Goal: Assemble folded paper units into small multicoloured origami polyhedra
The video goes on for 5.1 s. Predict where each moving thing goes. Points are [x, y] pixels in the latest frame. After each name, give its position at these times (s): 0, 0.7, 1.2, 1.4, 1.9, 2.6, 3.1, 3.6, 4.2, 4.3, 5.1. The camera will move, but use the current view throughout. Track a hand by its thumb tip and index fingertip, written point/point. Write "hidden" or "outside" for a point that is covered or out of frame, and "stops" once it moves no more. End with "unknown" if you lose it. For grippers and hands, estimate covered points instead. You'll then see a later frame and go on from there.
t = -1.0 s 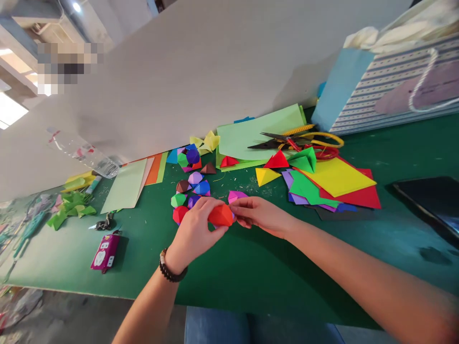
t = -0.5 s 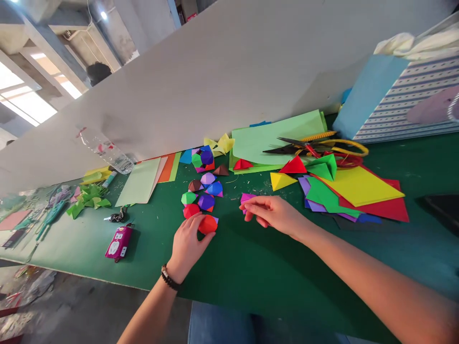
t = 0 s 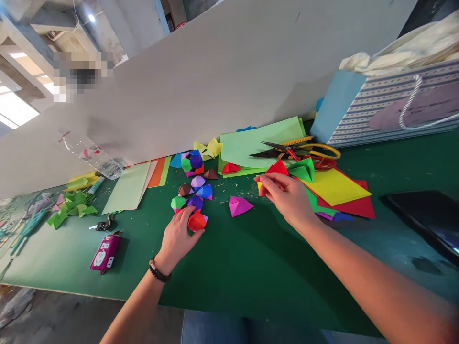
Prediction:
red folded paper unit: [230, 168] [230, 168] [230, 168] [228, 171] [229, 196] [237, 215] [246, 218] [253, 222] [246, 218] [249, 219] [241, 211]
yellow folded paper unit: [261, 187] [261, 187] [261, 187] [261, 187] [261, 187] [261, 187] [261, 187] [263, 184] [244, 191] stops
green folded paper unit: [303, 169] [303, 169] [303, 169] [303, 169] [303, 169] [303, 169] [303, 169] [303, 169] [302, 167] [307, 170] [234, 196]
left hand: [201, 229]/[196, 208] [254, 246]/[243, 251] [245, 238]/[236, 246] [243, 235]/[234, 243] [225, 197]/[218, 184] [225, 206]/[228, 204] [231, 206]/[232, 211] [239, 212]/[238, 216] [234, 207]/[236, 211] [235, 208]/[237, 212] [226, 200]/[229, 201]
right hand: [260, 178]/[254, 184] [255, 185]/[252, 181] [236, 174]/[226, 166] [233, 173]/[227, 166] [231, 198]/[224, 186] [233, 202]/[229, 203] [262, 173]/[259, 173] [262, 186]/[264, 180] [306, 164]/[310, 152] [311, 167]/[313, 160] [239, 190]/[236, 190]

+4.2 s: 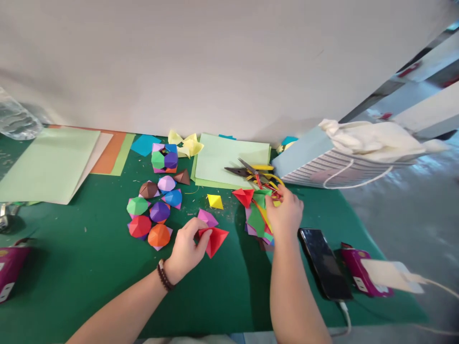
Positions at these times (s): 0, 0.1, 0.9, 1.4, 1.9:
red folded paper unit: [214, 240] [218, 241] [211, 233] [214, 227] [217, 232]
green folded paper unit: [264, 195] [264, 197] [208, 216] [209, 211] [209, 220]
left hand: [208, 231]/[209, 236] [210, 234]/[210, 238] [203, 224]/[205, 224] [211, 227]/[206, 215] [203, 224]/[206, 215]
right hand: [270, 196]/[275, 186] [270, 198]/[272, 191] [218, 216]/[213, 212] [212, 220]/[210, 212] [218, 220]/[213, 215]

